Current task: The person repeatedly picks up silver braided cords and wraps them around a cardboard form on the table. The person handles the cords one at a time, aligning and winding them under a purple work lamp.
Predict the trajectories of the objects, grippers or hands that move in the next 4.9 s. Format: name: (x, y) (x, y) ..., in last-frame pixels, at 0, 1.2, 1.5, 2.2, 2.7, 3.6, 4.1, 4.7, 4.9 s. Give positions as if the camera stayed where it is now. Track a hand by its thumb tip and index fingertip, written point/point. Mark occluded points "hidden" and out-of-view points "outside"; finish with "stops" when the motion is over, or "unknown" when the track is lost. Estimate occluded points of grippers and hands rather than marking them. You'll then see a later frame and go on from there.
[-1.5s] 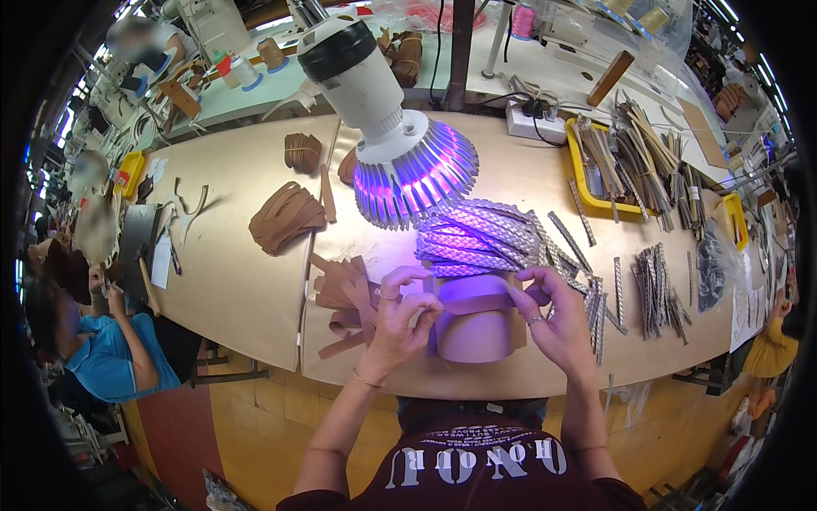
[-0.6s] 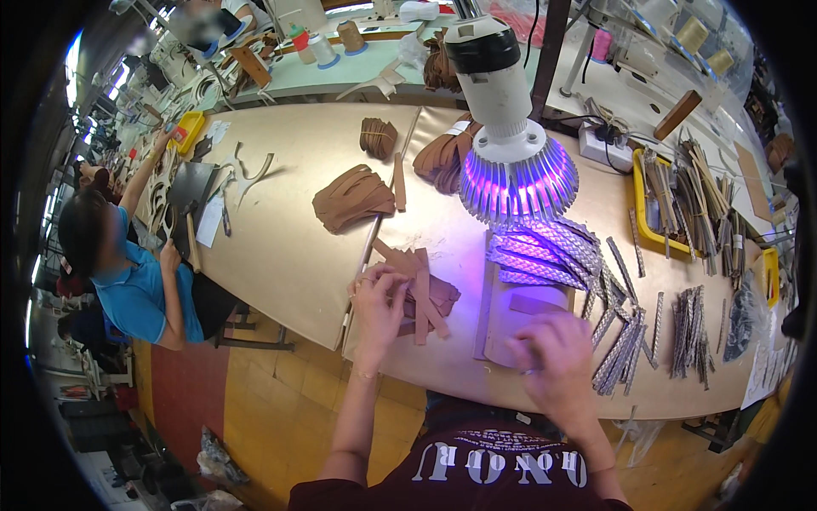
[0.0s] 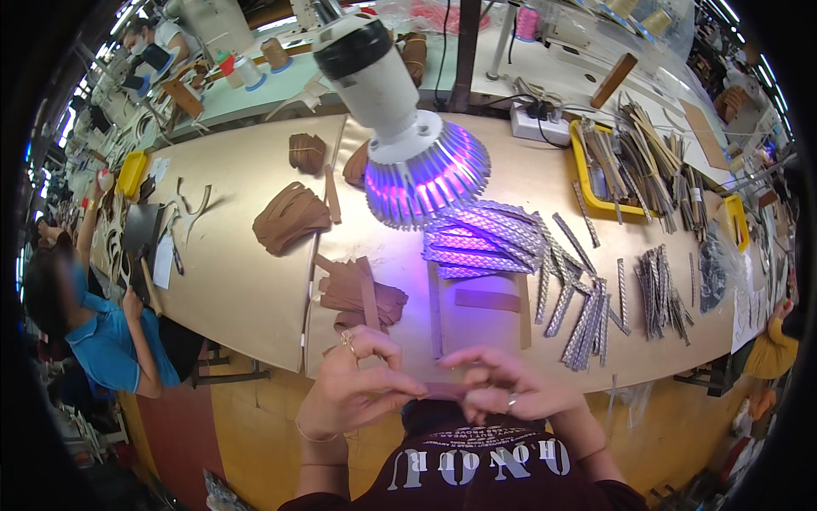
brown leather strip: (442, 390) (489, 320) stops
brown leather strip: (368, 294) (369, 305) (469, 438) (489, 345) (498, 338) stops
silver braided cord: hidden hidden hidden hidden hidden hidden hidden (605, 328) (586, 331)
left hand: (413, 395)/(420, 385) (369, 296)/(365, 290) (423, 442)/(431, 433) (441, 351)/(453, 344) (448, 376)/(440, 329) unknown
right hand: (471, 396)/(444, 365) (545, 317)/(550, 297) (477, 408)/(458, 372) (525, 351)/(516, 344) (532, 305)/(527, 304) (519, 293)/(519, 295) (603, 329)/(610, 325) (606, 343)/(604, 335) (604, 351)/(600, 341)

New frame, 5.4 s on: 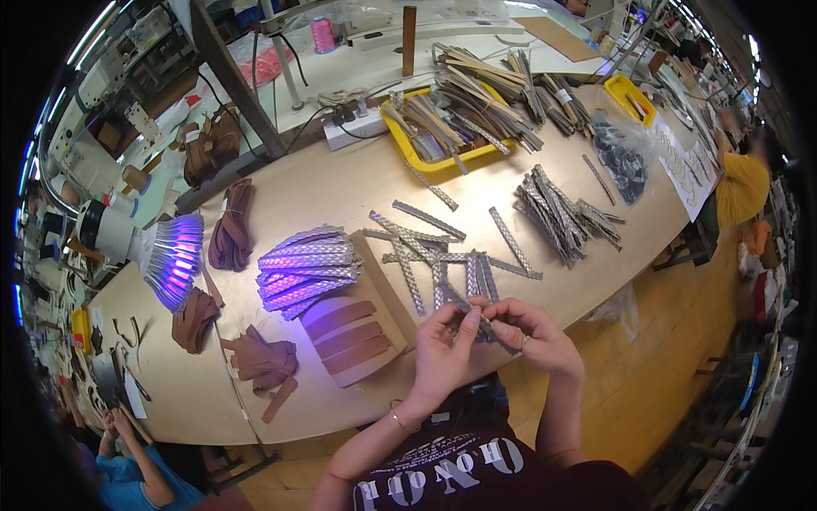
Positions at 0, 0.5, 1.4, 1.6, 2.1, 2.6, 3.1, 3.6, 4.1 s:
silver braided cord: (472, 317) (460, 344) (429, 359) stops
silver braided cord: (486, 319) (461, 293) (494, 261) stops
left hand: (475, 313)/(480, 300) (457, 335)/(463, 319) (460, 400)/(452, 365) (464, 396)/(454, 359) (469, 395)/(462, 358) (467, 397)/(461, 359) (463, 395)/(460, 361) (464, 401)/(461, 360) (467, 401)/(455, 358)
right hand: (498, 326)/(485, 315) (486, 299)/(487, 281) (469, 354)/(470, 346) (475, 358)/(479, 347) (469, 350)/(475, 349) (472, 353)/(473, 348) (456, 362)/(463, 358) (466, 353)/(475, 351) (468, 350)/(475, 349)

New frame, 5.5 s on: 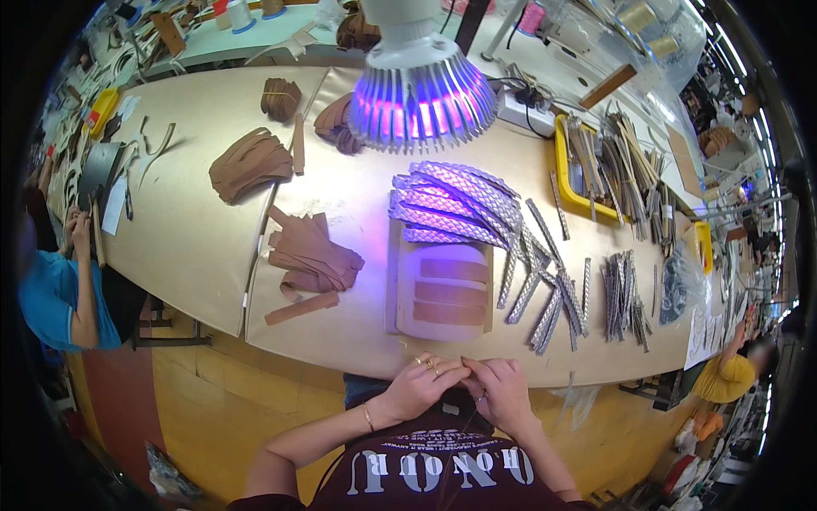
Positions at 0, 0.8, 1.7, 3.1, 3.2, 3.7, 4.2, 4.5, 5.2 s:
silver braided cord: hidden (470, 275) (470, 281) (467, 281) (467, 281) (469, 284) (457, 286) (452, 282) (463, 286)
left hand: (452, 383)/(467, 368) (403, 292)/(405, 274) (432, 314)/(434, 286) (429, 309)/(431, 277) (428, 307)/(430, 276) (416, 300)/(413, 273) (418, 291)/(424, 276) (413, 292)/(414, 273) (451, 323)/(443, 276)
right hand: (468, 382)/(465, 360) (482, 272)/(485, 266) (469, 274)/(485, 270) (464, 279)/(492, 275) (463, 278)/(489, 275) (479, 281)/(492, 279) (472, 283)/(479, 286) (467, 279)/(478, 280) (488, 276)/(506, 285)

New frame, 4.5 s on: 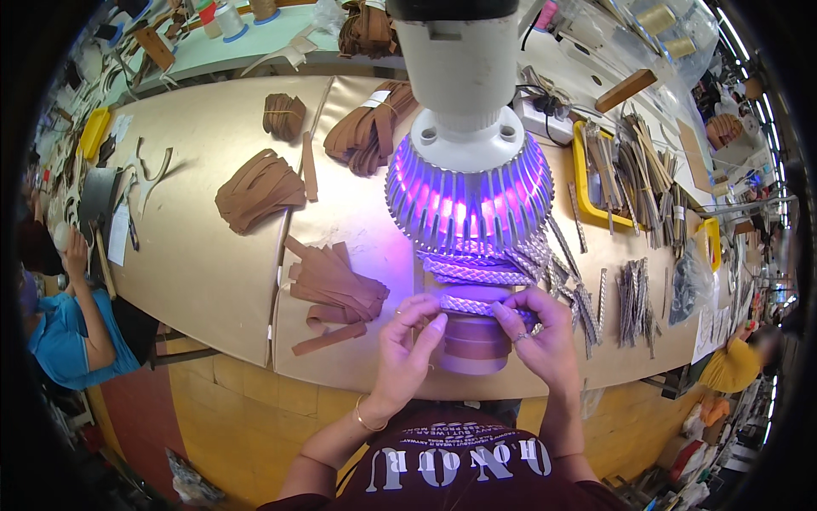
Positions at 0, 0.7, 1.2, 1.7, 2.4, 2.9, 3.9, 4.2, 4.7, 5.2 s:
silver braided cord: (476, 307) (494, 309) (482, 304) (472, 303) (463, 302) (482, 295) (476, 274) stops
silver braided cord: hidden hidden hidden hidden hidden hidden (580, 333) (574, 333) (566, 332) (577, 365)
left hand: (441, 323)/(441, 303) (477, 349)/(470, 307) (465, 356)/(464, 312) (455, 354)/(455, 309) (447, 352)/(456, 313) (452, 354)/(446, 309) (418, 307)/(415, 301) (390, 304)/(387, 291) (531, 382)/(552, 359) (536, 365)/(547, 343)
right hand: (494, 310)/(503, 308) (514, 307)/(530, 311) (513, 302)/(522, 319) (501, 296)/(495, 313) (490, 294)/(495, 310) (530, 288)/(534, 301) (500, 304)/(511, 292) (554, 315)/(563, 311) (548, 348)/(560, 339) (563, 391)/(561, 390)

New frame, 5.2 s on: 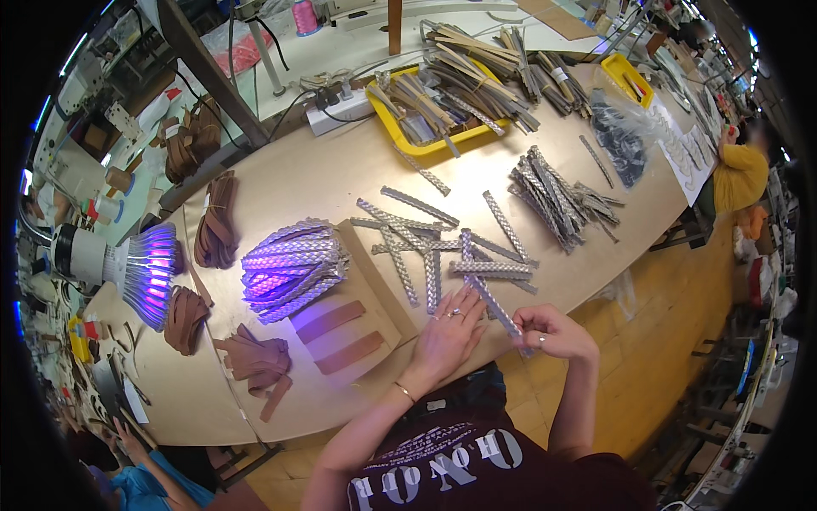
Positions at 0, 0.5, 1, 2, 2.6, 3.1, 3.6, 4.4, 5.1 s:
silver braided cord: (499, 313) (434, 358) (279, 323) (254, 338) (306, 351) (302, 343) (307, 338) (314, 338) (323, 326)
left hand: (482, 328)/(481, 300) (428, 359)/(426, 325) (310, 367)/(286, 343) (336, 397)/(319, 374) (329, 358)/(324, 345) (332, 352)/(328, 343) (336, 353)/(333, 342) (345, 357)/(330, 337) (331, 357)/(323, 337)
right hand: (515, 343)/(516, 342) (483, 384)/(487, 371) (369, 296)/(367, 282) (298, 320)/(299, 326) (334, 339)/(335, 318) (332, 331)/(349, 317) (331, 326)/(349, 318) (342, 330)/(359, 318) (353, 311)/(380, 301)

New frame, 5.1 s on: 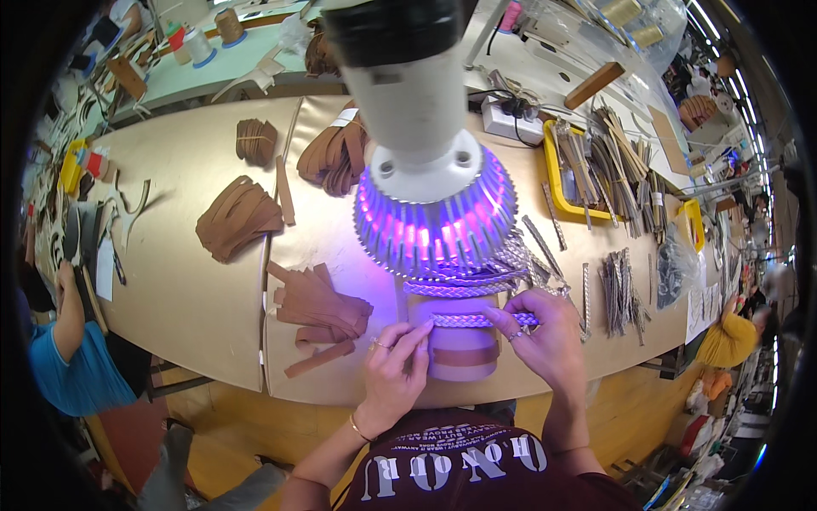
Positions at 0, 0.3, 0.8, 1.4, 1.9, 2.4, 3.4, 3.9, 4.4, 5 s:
silver braided cord: (477, 321) (472, 319) (462, 319) (459, 318) (460, 317) (461, 317) (453, 316) (456, 317) (458, 316) (451, 317)
left hand: (421, 342)/(428, 322) (415, 343)/(422, 322) (409, 350)/(409, 322) (458, 367)/(457, 328) (462, 366)/(456, 328) stops
right hand: (488, 315)/(510, 315) (482, 311)/(502, 317) (469, 312)/(485, 315) (488, 319)/(498, 331) (490, 313)/(504, 324) (488, 323)/(498, 326) (486, 316)/(487, 322) (490, 318)/(495, 323) (493, 317)/(496, 322) (484, 318)/(484, 320)

